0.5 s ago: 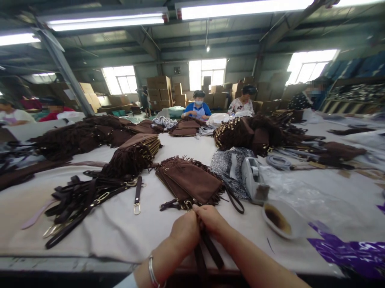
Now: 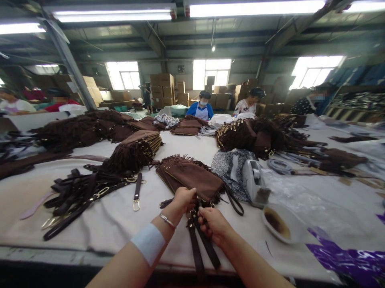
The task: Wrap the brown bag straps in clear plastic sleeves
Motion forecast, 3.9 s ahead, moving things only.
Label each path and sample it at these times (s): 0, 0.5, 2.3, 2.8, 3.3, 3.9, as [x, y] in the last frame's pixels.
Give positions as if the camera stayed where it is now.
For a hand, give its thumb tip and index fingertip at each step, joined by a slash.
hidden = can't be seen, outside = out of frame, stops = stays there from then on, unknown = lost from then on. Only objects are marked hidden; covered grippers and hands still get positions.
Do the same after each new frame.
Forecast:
brown fringed pouch: [192, 176] [200, 180] [194, 177] stops
clear plastic sleeve: hidden hidden hidden [305, 205] [320, 213] [210, 205]
right hand: [198, 208]/[200, 216] [206, 216]/[207, 225] [295, 197]/[298, 195] [305, 207]/[310, 207] [327, 208]/[320, 211] [217, 206]/[212, 208]

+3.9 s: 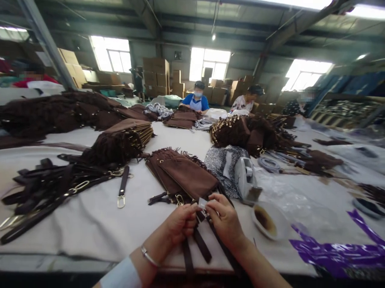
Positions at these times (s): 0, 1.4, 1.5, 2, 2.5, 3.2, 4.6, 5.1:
clear plastic sleeve: [203, 204] [203, 206] [204, 205] [204, 207] [204, 231] [201, 227] stops
left hand: [199, 204]/[199, 210] [203, 205]/[197, 209] [203, 208]/[197, 209] [204, 212]/[199, 211] [197, 210]/[198, 212] [201, 211]/[194, 218] [204, 209]/[196, 216] [205, 209]/[197, 217]
right hand: [210, 206]/[205, 208] [252, 213]/[250, 215] [237, 210]/[237, 224] [205, 196]/[206, 206] [207, 228]/[212, 240] [202, 228]/[202, 236] stops

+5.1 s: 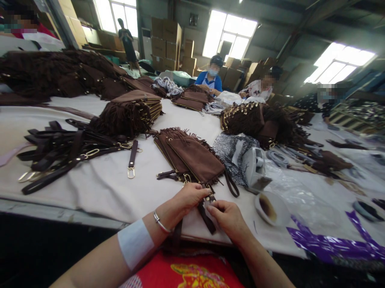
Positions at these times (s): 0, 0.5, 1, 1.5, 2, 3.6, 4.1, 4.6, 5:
clear plastic sleeve: [208, 205] [208, 207] [202, 203] [199, 203] [200, 198] [192, 187] [192, 184] [193, 186] [194, 187]
small piece of clear tape: hidden hidden hidden hidden hidden [269, 162] [268, 173] [265, 178] [219, 184]
left hand: [214, 190]/[205, 196] [213, 192]/[204, 196] [205, 200]/[202, 205] [199, 190]/[198, 195] [206, 184]/[203, 194] [197, 185]/[194, 194] [198, 183]/[193, 192] unknown
right hand: [208, 207]/[209, 214] [208, 203]/[208, 210] [202, 193]/[204, 204] [202, 195]/[205, 201] [204, 190]/[203, 195] [271, 166]/[269, 168] [271, 172]/[271, 175] [270, 187]/[269, 188] [224, 190]/[224, 196]

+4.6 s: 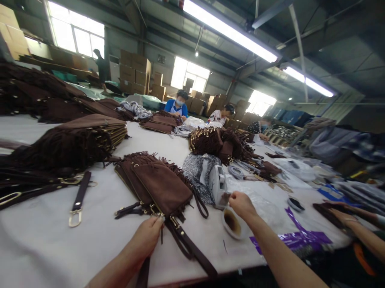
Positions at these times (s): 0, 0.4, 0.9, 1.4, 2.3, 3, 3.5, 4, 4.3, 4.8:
brown fringed pouch: [162, 187] [162, 187] [162, 187] [162, 187] [162, 187] [162, 187] [162, 187] [162, 187] [162, 187] [172, 192]
brown strap with gold clasp: [197, 256] [197, 256] [197, 256] [197, 256] [197, 256] [197, 256] [197, 256] [197, 256] [199, 253] [205, 264]
clear plastic sleeve: [164, 218] [167, 218] [167, 219] [166, 217] [163, 231] [165, 230] [166, 229] [165, 227] [156, 179] [156, 179]
small piece of clear tape: [227, 194] [188, 210] [161, 219] hidden hidden hidden hidden hidden hidden hidden
right hand: [232, 202]/[231, 204] [192, 216]/[193, 222] [163, 220]/[168, 225] [162, 221]/[165, 228] [167, 231]/[167, 229] [167, 230]/[171, 241] [163, 228]/[163, 237] [166, 224]/[165, 231] [187, 253]/[185, 244] [210, 268]/[208, 270]

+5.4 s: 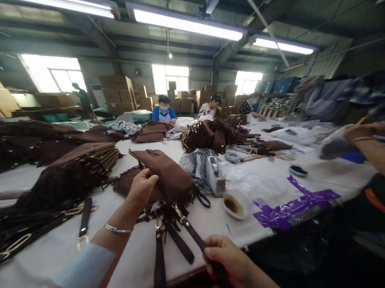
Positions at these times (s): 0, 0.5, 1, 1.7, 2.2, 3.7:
brown fringed pouch: [165, 174] [174, 172] stops
brown strap with gold clasp: [202, 244] [181, 224] [168, 226] [168, 226] [169, 220] [175, 215]
clear plastic sleeve: hidden hidden [197, 164] [196, 185] [168, 221] [173, 231]
left hand: [159, 175]/[157, 176] [179, 205]/[177, 215] [170, 213]/[168, 218] [167, 215]/[166, 220] [172, 223]/[174, 217] [171, 222]/[175, 219]
right hand: [204, 250]/[204, 252] [179, 223]/[180, 228] [198, 179]/[197, 182] [197, 185]/[199, 188] [174, 212]/[179, 217] [179, 229]/[180, 236]

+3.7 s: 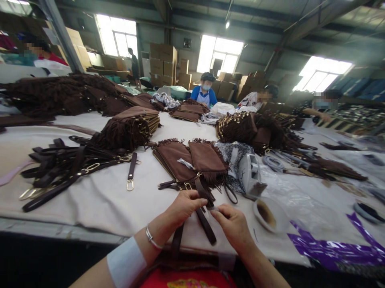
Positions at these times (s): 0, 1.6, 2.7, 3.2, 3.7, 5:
brown strap with gold clasp: [203, 194] [207, 195] [213, 210] [216, 214] [214, 217] [222, 225]
clear plastic sleeve: [212, 211] [219, 227] [203, 193] [206, 193] [204, 188] [205, 194]
left hand: [208, 202]/[209, 200] [204, 173]/[205, 175] [202, 179]/[202, 182] [202, 175]/[202, 176] [204, 181]/[204, 182] [193, 183]/[194, 183]
right hand: [212, 211]/[211, 217] [215, 205]/[212, 214] [204, 186]/[204, 194] [208, 189]/[209, 199] unknown

